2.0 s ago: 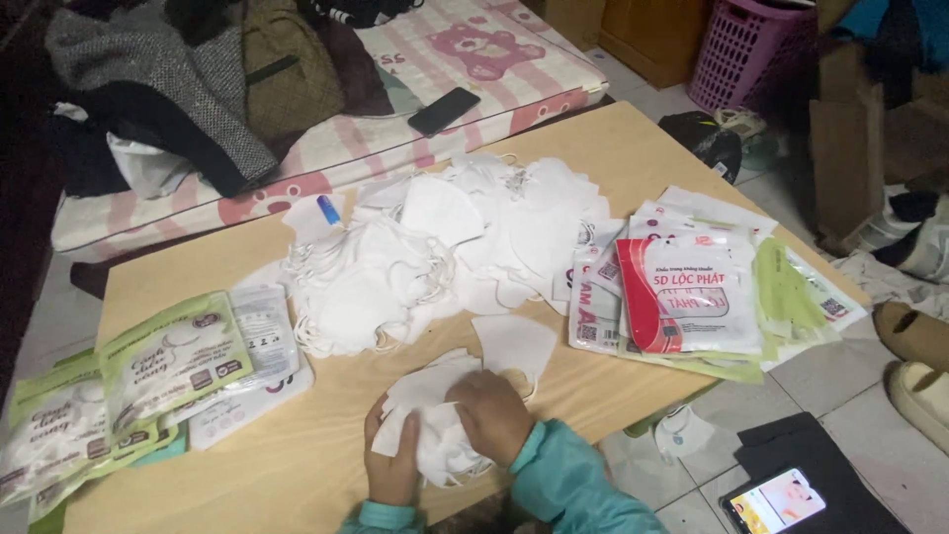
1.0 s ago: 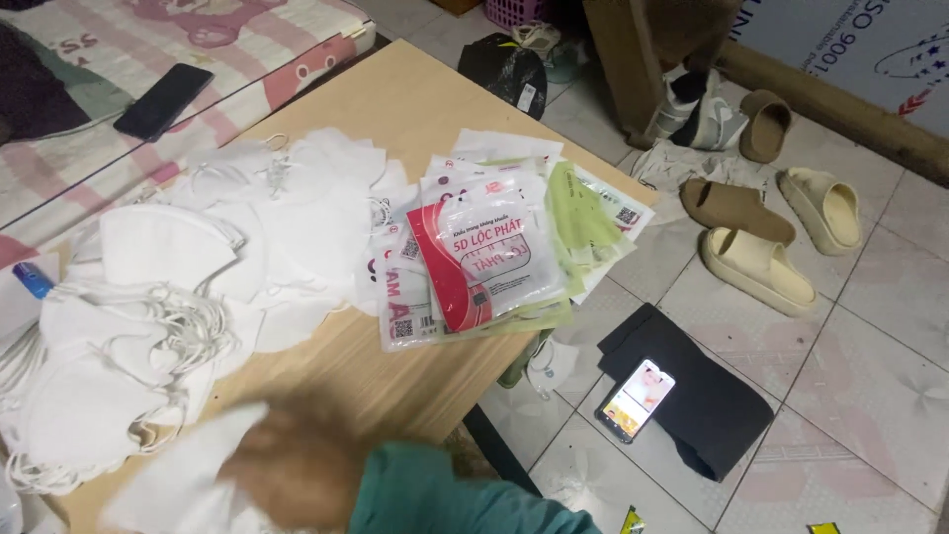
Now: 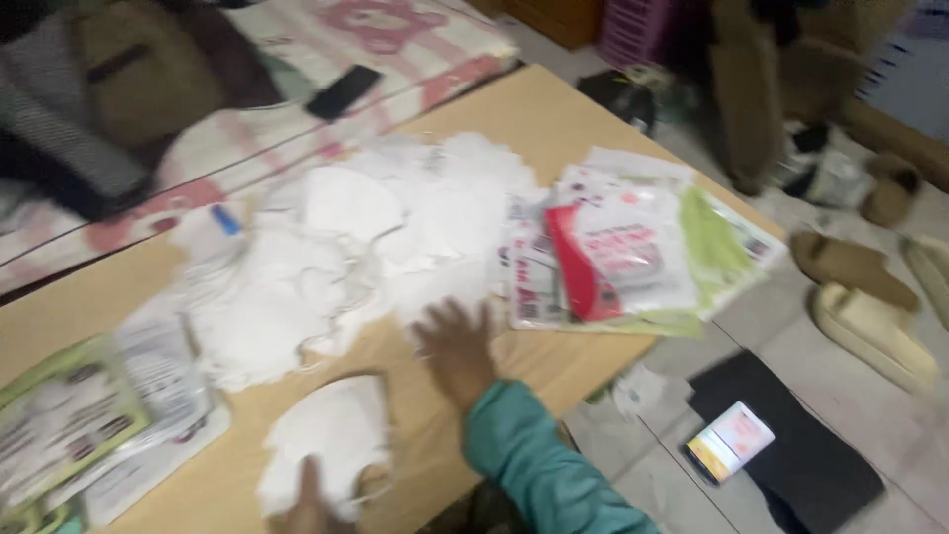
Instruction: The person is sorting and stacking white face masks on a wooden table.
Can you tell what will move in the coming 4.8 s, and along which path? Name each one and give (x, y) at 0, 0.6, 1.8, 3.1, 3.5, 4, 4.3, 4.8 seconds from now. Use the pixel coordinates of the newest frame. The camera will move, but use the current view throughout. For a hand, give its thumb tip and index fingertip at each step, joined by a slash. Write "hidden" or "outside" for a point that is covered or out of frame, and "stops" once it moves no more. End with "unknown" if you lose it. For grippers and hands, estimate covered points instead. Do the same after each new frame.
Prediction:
stack of white face masks: (326, 442) (353, 437) (345, 443) (378, 448) (368, 445) stops
loose bunch of white face masks: (445, 297) (409, 331) (400, 348) stops
left hand: (317, 464)/(313, 464) (339, 458)/(276, 441) (333, 457)/(277, 438) (337, 458)/(308, 429) (349, 460)/(293, 433) (349, 458)/(297, 431) (331, 459)/(299, 432) (350, 458)/(298, 434)
right hand: (423, 358)/(414, 327) (422, 358)/(425, 332) (411, 472)/(379, 442) (421, 458)/(428, 453) (451, 353)/(459, 310) (449, 363)/(454, 348) (417, 412)/(415, 394) (448, 374)/(445, 342)

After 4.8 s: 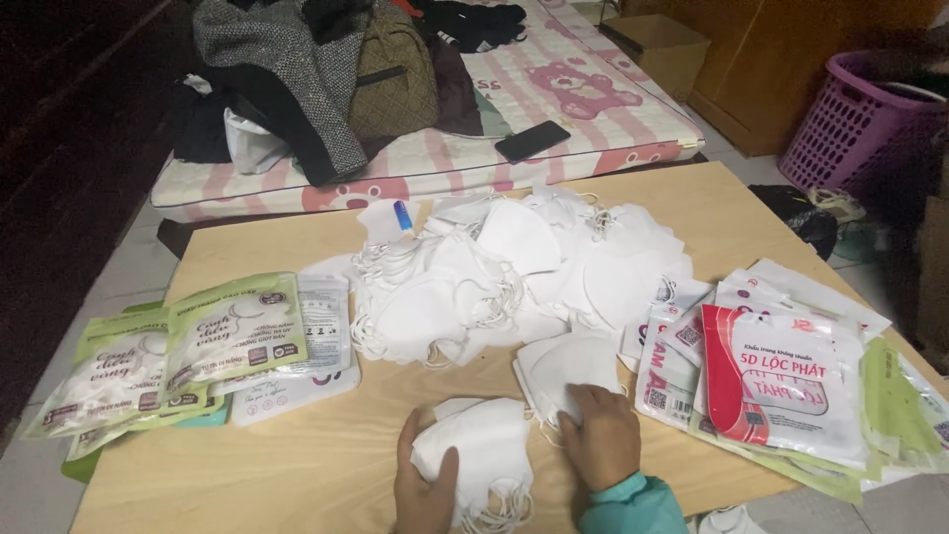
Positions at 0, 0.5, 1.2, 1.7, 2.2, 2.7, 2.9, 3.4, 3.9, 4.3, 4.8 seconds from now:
left hand: (453, 459)/(415, 417) (453, 460)/(418, 417) (446, 456)/(418, 418) (454, 464)/(415, 418) (454, 463)/(413, 419) (456, 463)/(411, 420) (456, 464)/(411, 419) (454, 465)/(407, 418) (449, 467)/(442, 433) (432, 455)/(444, 436) (445, 457)/(449, 441)
right hand: (565, 419)/(571, 388) (565, 419)/(574, 395) (500, 482)/(494, 468) (546, 416)/(550, 388) (564, 410)/(564, 394) (532, 433)/(527, 409) (548, 422)/(554, 386) (553, 437)/(545, 411) (519, 452)/(515, 432) (566, 410)/(565, 394) (501, 486)/(495, 471)

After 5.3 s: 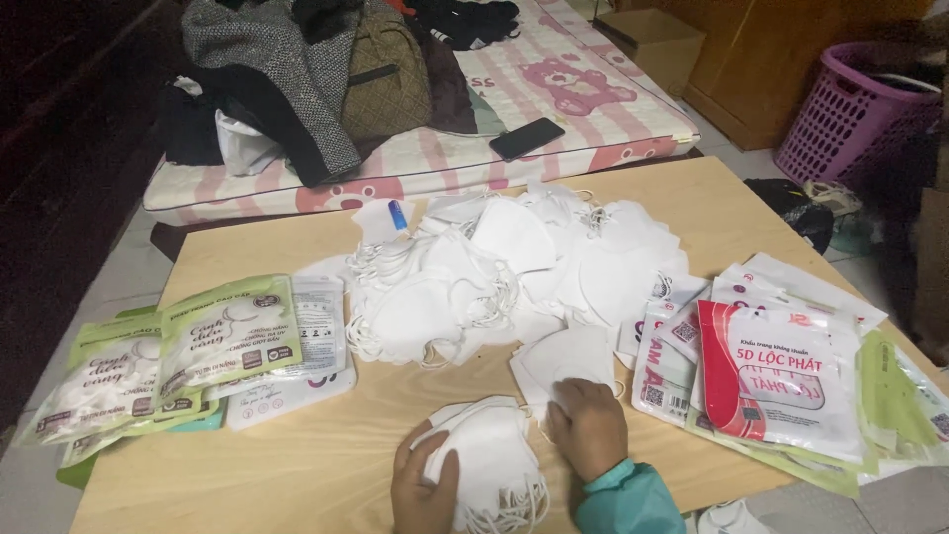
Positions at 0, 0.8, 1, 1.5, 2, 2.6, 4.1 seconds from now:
stack of white face masks: (486, 455) (486, 454) (483, 457) (475, 452) (477, 455) (481, 457) (456, 458)
left hand: (455, 460)/(448, 441) (454, 460)/(457, 446) (453, 455)/(456, 445) (452, 453)/(457, 450) (433, 470)/(431, 452) (443, 470)/(417, 429) (404, 477)/(410, 454)
right hand: (555, 409)/(554, 388) (575, 409)/(575, 396) (536, 447)/(531, 432) (490, 478)/(488, 470) (519, 457)/(523, 432) (540, 405)/(539, 387) (558, 384)/(565, 365)

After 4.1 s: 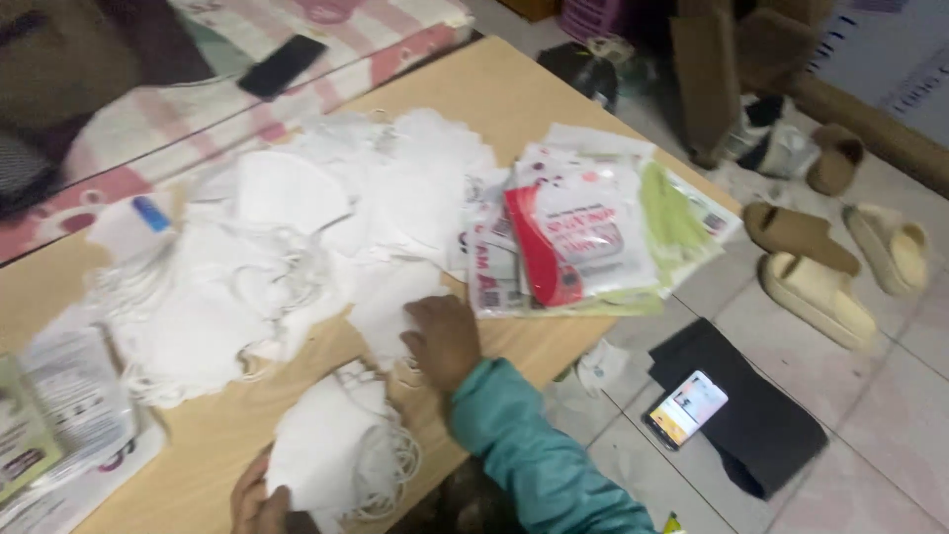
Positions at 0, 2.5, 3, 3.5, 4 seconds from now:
right hand: (405, 336)/(407, 314) (363, 413)/(357, 403) (419, 344)/(414, 331) (399, 393)/(392, 384) (402, 360)/(393, 336)

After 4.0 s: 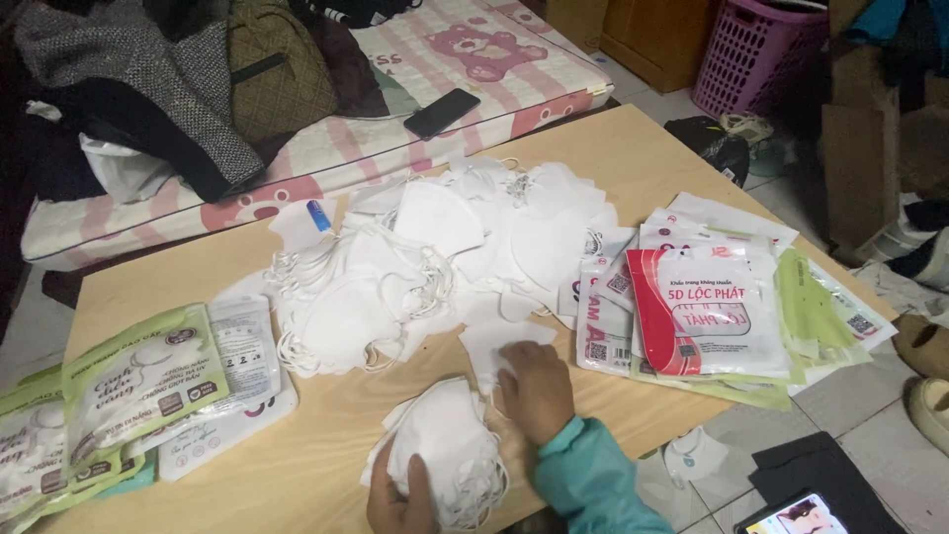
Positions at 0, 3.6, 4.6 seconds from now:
stack of white face masks: (442, 448) (390, 446) (443, 434)
left hand: (417, 467)/(398, 441) (374, 468)/(362, 461) (427, 454)/(425, 428)
right hand: (503, 380)/(499, 355) (493, 385)/(485, 360) (520, 380)/(523, 371)

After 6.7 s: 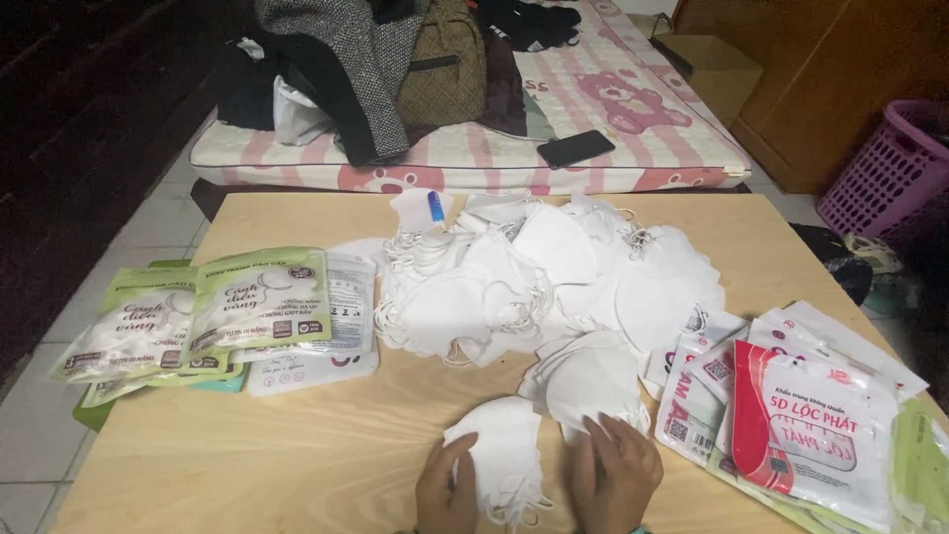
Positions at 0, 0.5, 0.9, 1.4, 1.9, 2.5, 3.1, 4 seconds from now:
right hand: (581, 445)/(585, 423) (495, 490)/(494, 467) (572, 429)/(579, 403) (580, 426)/(586, 419) (496, 491)/(498, 479) (579, 445)/(582, 424) (494, 491)/(494, 476) (572, 445)/(573, 425)

